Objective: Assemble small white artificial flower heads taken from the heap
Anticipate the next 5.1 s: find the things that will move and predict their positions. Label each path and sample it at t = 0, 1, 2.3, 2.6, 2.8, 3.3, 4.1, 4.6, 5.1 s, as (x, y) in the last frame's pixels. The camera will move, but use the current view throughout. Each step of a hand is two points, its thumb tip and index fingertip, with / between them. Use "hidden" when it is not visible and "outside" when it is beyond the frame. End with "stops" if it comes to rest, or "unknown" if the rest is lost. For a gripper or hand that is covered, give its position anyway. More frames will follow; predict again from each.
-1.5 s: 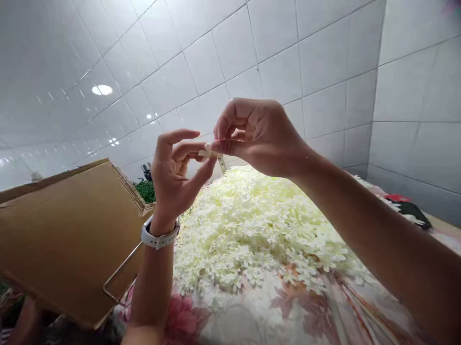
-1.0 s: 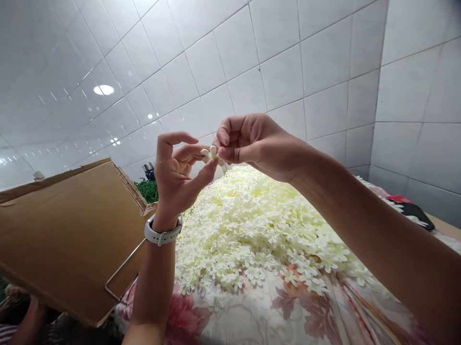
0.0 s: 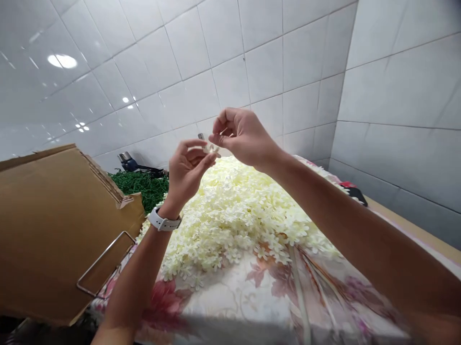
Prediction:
stack of white flower petal layers: (211, 148) (233, 207) (246, 221) (247, 226) (247, 226) (253, 231) (248, 224) (248, 227) (250, 230)
left hand: (221, 159)/(207, 147) (234, 208)/(235, 200) (252, 241)/(242, 221) (246, 230)/(244, 225) (251, 230)/(245, 229) unknown
right hand: (210, 140)/(217, 136) (229, 215)/(242, 206) (245, 222)/(252, 231) (251, 227)/(250, 233) (251, 227)/(254, 237) (258, 232)/(260, 239) (248, 230)/(253, 232) (251, 225)/(251, 230) (252, 229)/(257, 236)

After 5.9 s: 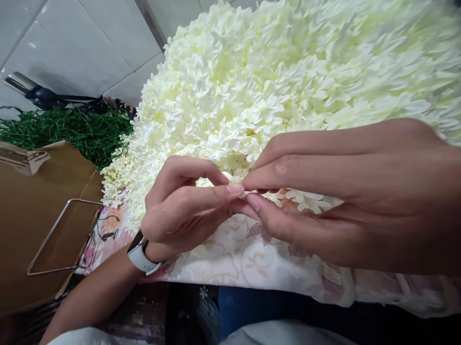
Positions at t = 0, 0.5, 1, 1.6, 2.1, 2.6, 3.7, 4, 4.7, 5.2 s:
left hand: (242, 203)/(235, 192) (287, 222)/(267, 184) (243, 201)/(237, 197) (248, 215)/(238, 194) (250, 213)/(238, 193) (248, 216)/(239, 197) (244, 226)/(239, 206) (241, 222)/(237, 210) (240, 227)/(236, 215) (237, 222)/(237, 215)
right hand: (256, 187)/(263, 212) (249, 197)/(261, 214) (251, 205)/(248, 212) (249, 209)/(247, 212) (251, 190)/(291, 210) (244, 193)/(274, 212) (239, 205)/(249, 217) (243, 199)/(253, 219) (255, 198)/(260, 221) (246, 206)/(261, 223)

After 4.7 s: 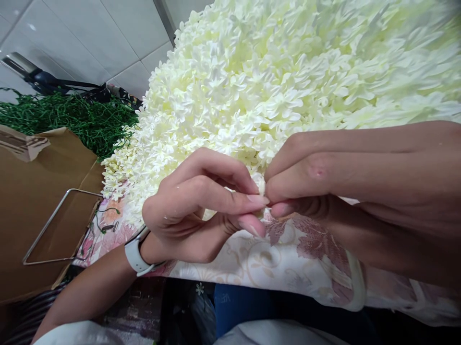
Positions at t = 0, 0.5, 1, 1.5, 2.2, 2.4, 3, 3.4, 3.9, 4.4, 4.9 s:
stack of white flower petal layers: (260, 190) (259, 188) (259, 189) (261, 195) (264, 192) (265, 188) (257, 175) (239, 163) (229, 152) (248, 173) (251, 178)
single white flower petal layer: hidden hidden hidden hidden hidden hidden hidden (272, 170) (294, 150) hidden hidden
left hand: (266, 224)/(256, 211) (264, 217)/(257, 210) (263, 218)/(258, 213) (265, 215)/(251, 214) (268, 205)/(257, 207) (261, 199)/(257, 207) (262, 184)/(244, 181) (237, 154)/(222, 158) (219, 145)/(210, 154) (235, 166)/(234, 169) (250, 180)/(244, 179)
right hand: (277, 193)/(281, 218) (268, 201)/(284, 220) (279, 195)/(277, 221) (279, 210)/(287, 231) (276, 199)/(275, 220) (272, 201)/(276, 216) (285, 175)/(292, 199) (295, 166)/(299, 187) (309, 143)/(329, 164) (264, 187)/(261, 193) (270, 186)/(269, 213)

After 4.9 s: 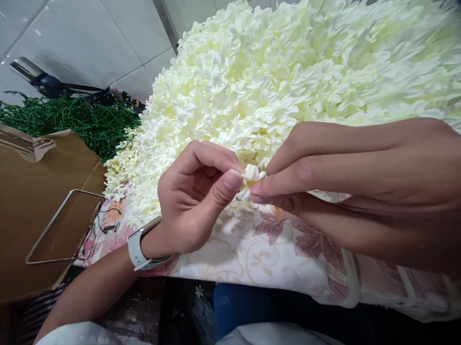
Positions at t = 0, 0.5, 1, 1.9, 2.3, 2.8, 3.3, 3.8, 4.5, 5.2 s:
stack of white flower petal layers: (251, 178) (250, 179) (252, 171) (240, 176) (244, 169) (237, 168) (241, 178) (241, 177) (246, 175) (243, 169)
left hand: (250, 180)/(244, 179) (253, 180)/(247, 176) (260, 191)/(267, 160) (260, 177)/(259, 169) (250, 170)/(256, 158) (242, 163)/(227, 158) (242, 161)/(243, 158) (223, 160)/(257, 159) (238, 179)/(259, 154) (266, 191)/(268, 144)
right hand: (268, 185)/(267, 211) (263, 181)/(267, 202) (257, 172)/(272, 189) (256, 159)/(266, 175) (253, 168)/(276, 180) (275, 163)/(273, 157) (260, 179)/(258, 179) (262, 174)/(264, 189) (250, 180)/(270, 191) (264, 169)/(280, 192)

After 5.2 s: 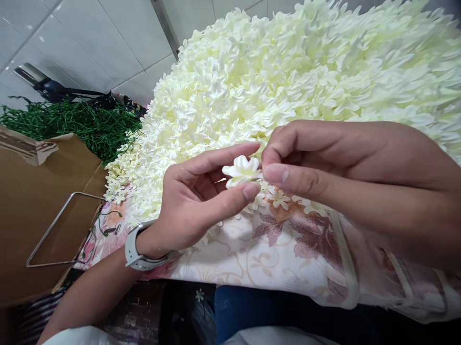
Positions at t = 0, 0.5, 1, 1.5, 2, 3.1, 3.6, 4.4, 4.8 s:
stack of white flower petal layers: (242, 172) (237, 168) (231, 161) (237, 159) (242, 175) (245, 181) (247, 180) (241, 177) (243, 178)
single white flower petal layer: hidden (261, 151) (266, 129) hidden hidden hidden hidden hidden hidden
left hand: (265, 193)/(266, 148) (251, 186)/(248, 147) (246, 178)/(245, 139) (252, 179)/(248, 130) (252, 190)/(259, 159) (261, 199)/(261, 167) (272, 215)/(264, 165) (249, 187)/(257, 162) (250, 186)/(259, 165)
right hand: (263, 171)/(278, 194) (271, 148)/(278, 171) (281, 133)/(295, 121) (268, 162)/(268, 156) (252, 185)/(254, 194) (249, 194)/(260, 202) (259, 179)/(263, 200) (257, 191)/(255, 195) (248, 189)/(253, 195)

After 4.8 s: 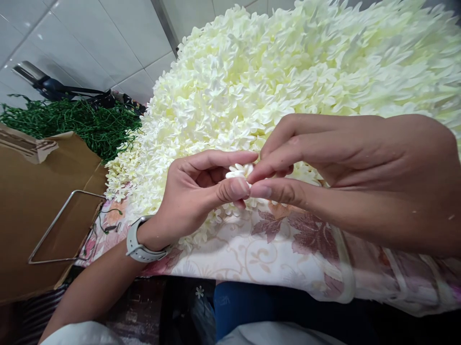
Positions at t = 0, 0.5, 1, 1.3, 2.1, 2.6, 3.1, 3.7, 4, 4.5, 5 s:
left hand: (247, 182)/(256, 162) (252, 189)/(257, 171) (250, 187)/(256, 176) (251, 187)/(255, 174) (252, 187)/(255, 173) (264, 203)/(263, 158) (254, 188)/(254, 156) (254, 182)/(256, 155) (253, 178)/(256, 145) (254, 184)/(257, 148) (250, 186)/(259, 154)
right hand: (245, 186)/(250, 191) (253, 195)/(266, 210) (261, 190)/(258, 208) (267, 182)/(257, 204) (264, 184)/(266, 208) (262, 179)/(270, 197) (288, 140)/(299, 171) (265, 183)/(266, 192) (260, 183)/(258, 189) (267, 177)/(277, 206) (263, 181)/(269, 198)

